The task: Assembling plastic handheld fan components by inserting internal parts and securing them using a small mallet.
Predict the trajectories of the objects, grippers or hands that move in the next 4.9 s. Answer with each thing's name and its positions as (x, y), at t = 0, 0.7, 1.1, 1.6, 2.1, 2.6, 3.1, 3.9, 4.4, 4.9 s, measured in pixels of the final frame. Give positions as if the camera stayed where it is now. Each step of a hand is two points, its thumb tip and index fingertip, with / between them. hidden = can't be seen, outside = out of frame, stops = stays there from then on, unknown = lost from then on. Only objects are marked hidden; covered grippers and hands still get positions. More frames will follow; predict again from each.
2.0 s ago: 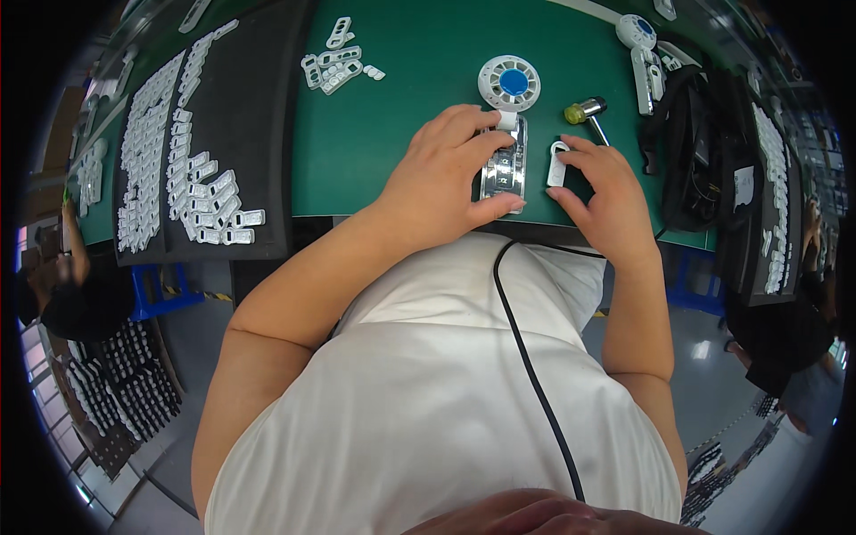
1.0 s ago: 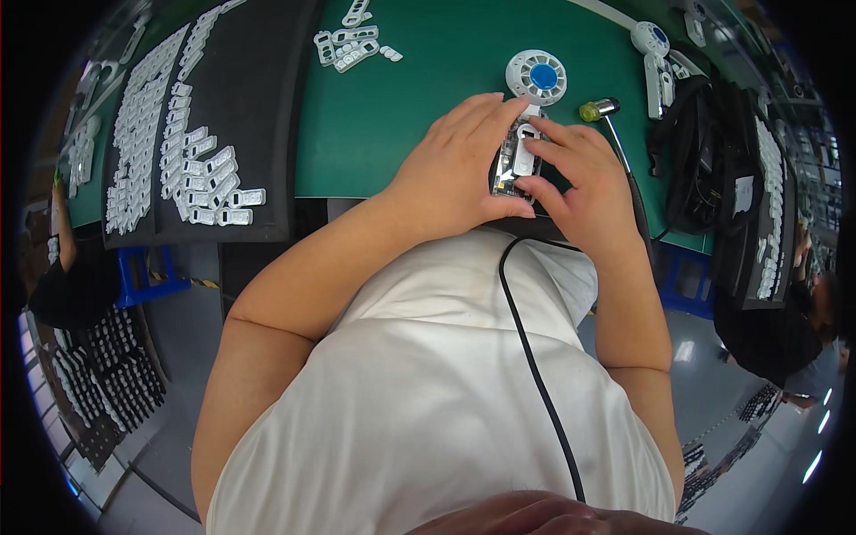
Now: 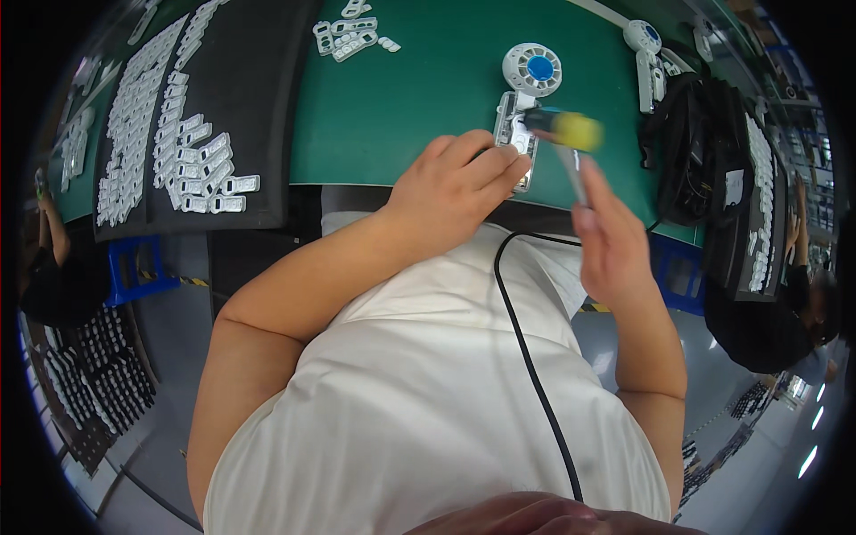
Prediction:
small mallet with yellow tip: (575, 163) (606, 168) (626, 234) (612, 169) (601, 141) stops
handheld fan with blue hub: (522, 112) (523, 112) (523, 113) (522, 111) (519, 116) (517, 118) (521, 118) outside outside outside
handheld fan with blue hub: hidden hidden hidden hidden hidden hidden hidden outside outside (527, 103)
left hand: (496, 190)/(522, 162) (497, 193)/(523, 161) (513, 194)/(534, 107) (508, 193)/(523, 134) (500, 202)/(513, 150) (501, 205)/(514, 153) (496, 206)/(514, 165) (460, 196)/(475, 167) (470, 197)/(480, 168) (233, 59)/(233, 52)
right hand: (583, 214)/(585, 160) (597, 215)/(597, 164) (594, 247)/(609, 195) (618, 211)/(623, 164) (619, 183)/(617, 146) (538, 193)/(543, 149) (529, 197)/(542, 148) (600, 19)/outside (647, 6)/outside (526, 174)/(537, 115)

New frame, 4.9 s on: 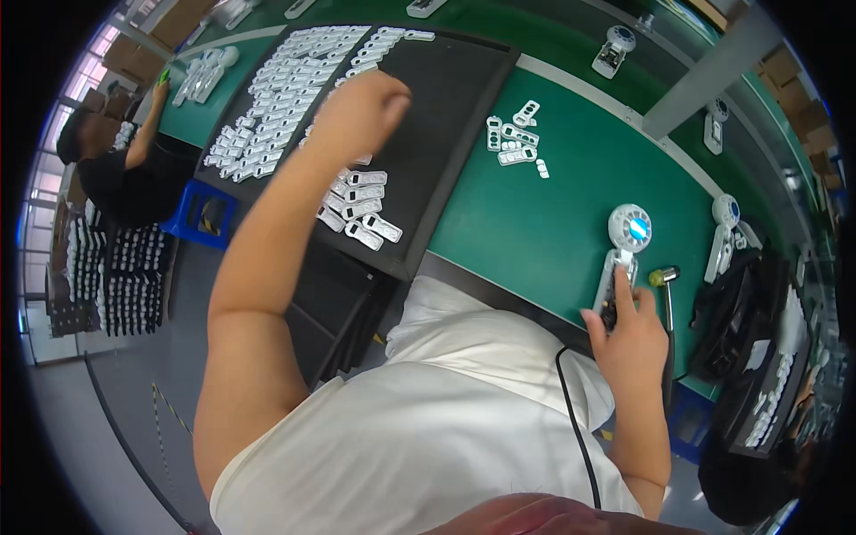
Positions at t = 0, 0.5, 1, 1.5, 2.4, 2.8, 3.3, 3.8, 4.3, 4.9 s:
small mallet with yellow tip: (667, 308) (667, 308) (667, 308) (667, 308) (667, 308) (667, 308) (667, 308) (667, 308) (652, 321) (649, 326)
handheld fan with blue hub: (623, 259) (612, 253) (646, 270) (619, 265) (614, 260) (618, 262) stops
white plastic button cover: hidden hidden (571, 302) (630, 310) (630, 306) (622, 294) (607, 283) stops
left hand: (406, 106)/(406, 99) (334, 70)/(332, 68) (554, 302)/(565, 309) (578, 315)/(613, 261) (585, 317)/(608, 268) (588, 322)/(615, 267) (589, 321)/(621, 249) (568, 329)/(600, 305) (568, 315)/(601, 302) (573, 317)/(602, 304)
right hand: (600, 313)/(626, 269) (553, 301)/(592, 255) (569, 335)/(571, 296) (621, 326)/(636, 304) (620, 325)/(640, 301) (611, 316)/(631, 286) (598, 310)/(613, 280) (648, 329)/(665, 306) (631, 351)/(643, 314) (637, 355)/(652, 316)

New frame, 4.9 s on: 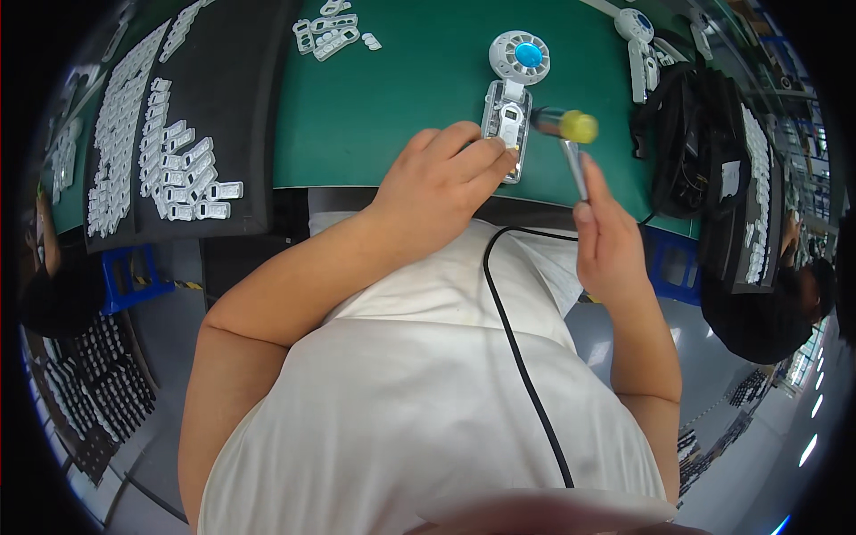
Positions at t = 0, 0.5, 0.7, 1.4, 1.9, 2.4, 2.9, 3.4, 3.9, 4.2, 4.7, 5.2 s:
small mallet with yellow tip: (576, 163) (627, 210) (530, 176) (564, 142) (537, 134) (578, 136) (603, 119) stops
handheld fan with blue hub: (512, 102) (513, 101) (512, 101) (517, 103) (509, 95) (517, 99) (528, 99) (531, 93) (527, 85) (506, 64) (628, 21) (620, 45)
left hand: (481, 185)/(509, 158) (506, 180)/(515, 91) (506, 178)/(515, 92) (494, 193)/(514, 142) (489, 190)/(513, 144) (490, 188)/(511, 144) (484, 185)/(502, 134) (488, 189)/(498, 137) (480, 186)/(494, 131) (451, 177)/(465, 128) (465, 190)/(478, 169) (484, 192)/(489, 170)
right hand: (582, 206)/(581, 154) (588, 240)/(589, 184) (562, 232)/(550, 180) (565, 190)/(561, 132) (561, 191)/(554, 135) (583, 187)/(574, 130) (581, 164)/(581, 131) (547, 176)/(545, 149) (498, 174)/(513, 122) (488, 153)/(483, 110) (600, 75)/(601, 47) outside

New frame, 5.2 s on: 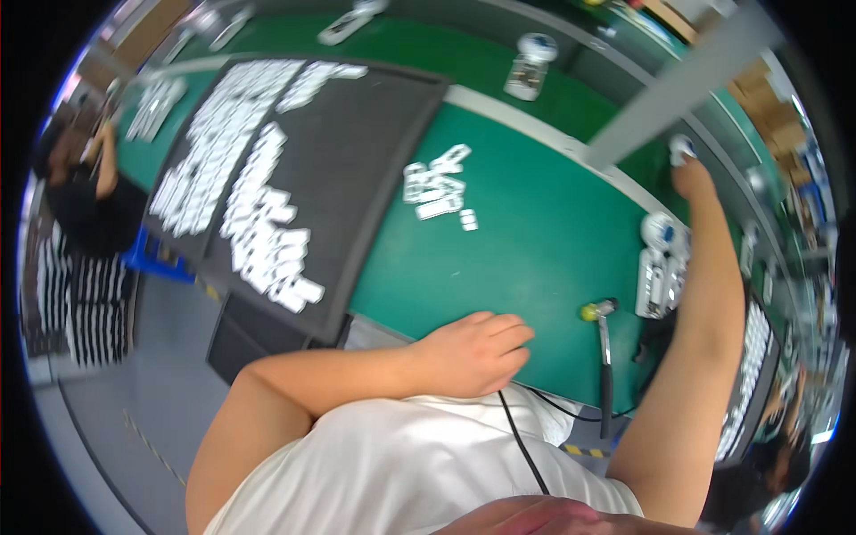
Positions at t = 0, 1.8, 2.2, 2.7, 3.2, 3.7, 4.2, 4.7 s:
small mallet with yellow tip: (605, 348) (605, 348) (605, 348) (605, 348) (605, 348) (605, 348) (548, 354) (620, 390)
handheld fan with blue hub: (683, 155) (545, 348) (543, 340) (542, 346) (534, 351) (538, 341) (531, 353) (529, 358)
white plastic button cover: hidden (557, 330) (554, 332) (545, 322) (525, 316) stops
left hand: (503, 363)/(512, 349) (521, 346)/(530, 301) (518, 352)/(528, 301) (520, 353)/(535, 282) (519, 356)/(535, 280) (496, 365)/(521, 338) (497, 354)/(523, 336) (499, 353)/(523, 337)
right hand: (661, 153)/(662, 138) (554, 352)/(568, 326) (552, 351)/(566, 326) (541, 342)/(554, 315) (522, 339)/(530, 313) (573, 342)/(590, 313) (563, 382)/(560, 347) (589, 403)/(603, 366)

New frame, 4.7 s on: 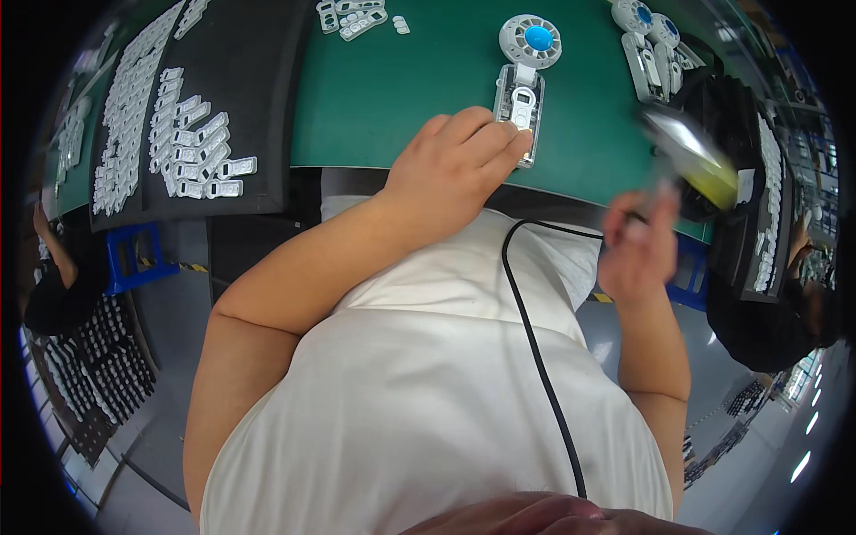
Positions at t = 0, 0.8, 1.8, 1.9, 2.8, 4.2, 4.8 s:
small mallet with yellow tip: (666, 181) (573, 122) (604, 124) (603, 124) (616, 101) stops
handheld fan with blue hub: (524, 86) (525, 84) (525, 85) (526, 86) (524, 84) (540, 133) (604, 14)
white plastic button cover: (523, 110) (519, 109) (514, 117) (516, 117) (514, 116) (505, 174) (578, 74)
left hand: (496, 167)/(521, 140) (499, 175)/(518, 128) (496, 173)/(514, 122) (493, 173)/(513, 122) (495, 175)/(515, 121) (491, 122)/(532, 176) (530, 109)/(576, 113)
right hand: (624, 217)/(633, 162) (580, 176)/(571, 122) (605, 171)/(605, 125) (604, 171)/(604, 126) (593, 113)/(599, 68) (558, 125)/(618, 46) (551, 128)/(581, 52)

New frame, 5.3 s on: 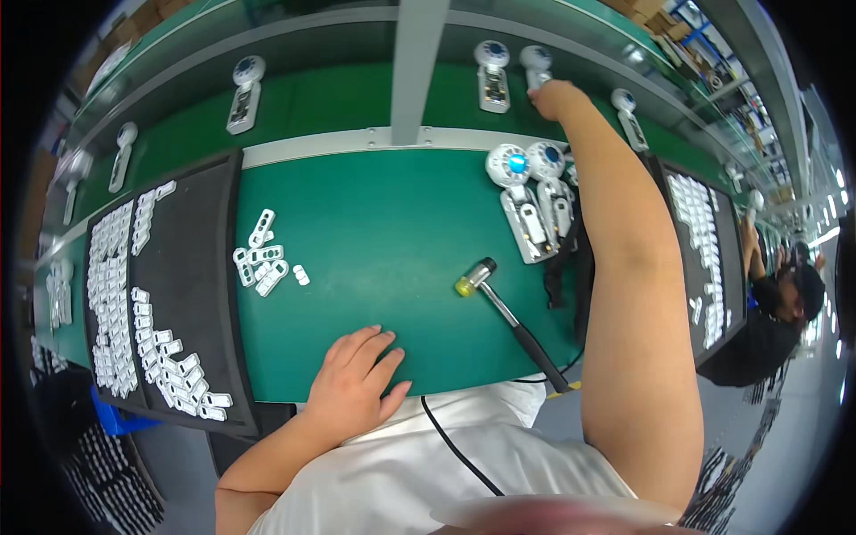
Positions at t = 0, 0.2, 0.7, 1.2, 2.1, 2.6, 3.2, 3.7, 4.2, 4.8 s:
small mallet with yellow tip: (506, 312) (506, 312) (506, 312) (506, 312) (506, 312) (506, 312) (506, 312) (506, 312) (437, 372) (446, 376)
handheld fan with blue hub: (492, 75) (478, 71) (351, 383) (356, 383) (384, 368) (377, 367) (368, 383) (386, 354) (375, 378) (378, 377)
white plastic button cover: hidden hidden hidden (182, 243) (460, 333) (457, 327) (408, 336) stops
left hand: (402, 383)/(399, 353) (403, 389)/(400, 362) (188, 276)/(185, 265) (175, 266)/(174, 261) (416, 368)/(401, 316) (421, 374)/(402, 321) (424, 374)/(395, 301) (411, 382)/(420, 361) (407, 375)/(418, 356) (406, 375)/(417, 360)
right hand: (526, 91)/(537, 80) (481, 90)/(488, 67) (474, 358)/(441, 322) (405, 383)/(408, 340) (469, 349)/(471, 326) (466, 346)/(465, 321) (422, 357)/(412, 329) (470, 338)/(465, 310) (473, 379)/(451, 341) (494, 382)/(481, 341)

